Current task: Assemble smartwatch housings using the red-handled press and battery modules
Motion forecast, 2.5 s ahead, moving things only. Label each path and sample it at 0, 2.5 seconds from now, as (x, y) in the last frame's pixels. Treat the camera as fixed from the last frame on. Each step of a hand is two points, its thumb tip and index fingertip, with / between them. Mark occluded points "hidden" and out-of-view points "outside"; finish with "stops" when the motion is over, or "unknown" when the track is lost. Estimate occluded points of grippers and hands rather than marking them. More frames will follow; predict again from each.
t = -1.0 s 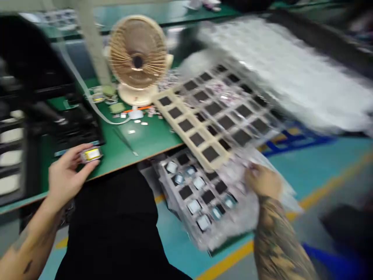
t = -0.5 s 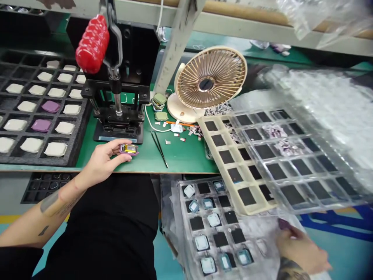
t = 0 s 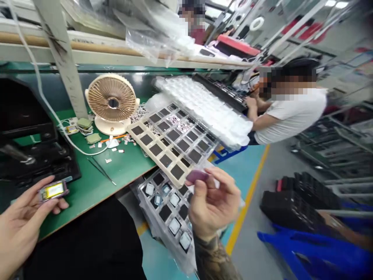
purple watch back cover: (198, 177) (59, 196)
right hand: (207, 188)/(211, 167) (55, 169)/(40, 161)

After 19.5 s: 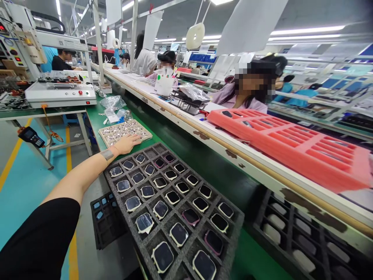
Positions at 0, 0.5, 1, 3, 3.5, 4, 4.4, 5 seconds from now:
purple watch body with yellow battery: (204, 266) (204, 266) (204, 266) outside outside outside outside outside
black foam tray of watch screens: hidden (166, 206) (171, 204) (165, 191) stops
left hand: (135, 147)/(142, 143) (135, 155)/(133, 153) (132, 172)/(127, 178) outside outside outside outside outside

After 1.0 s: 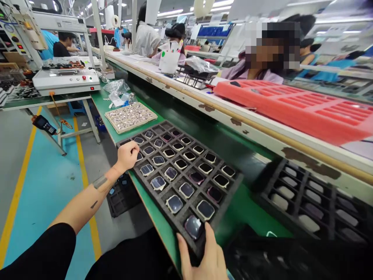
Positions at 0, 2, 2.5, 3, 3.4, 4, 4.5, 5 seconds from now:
purple watch body with yellow battery: (194, 226) outside outside outside outside outside outside outside
black foam tray of watch screens: (178, 175) (172, 162) stops
left hand: (141, 147)/(137, 153) outside outside outside outside outside outside outside

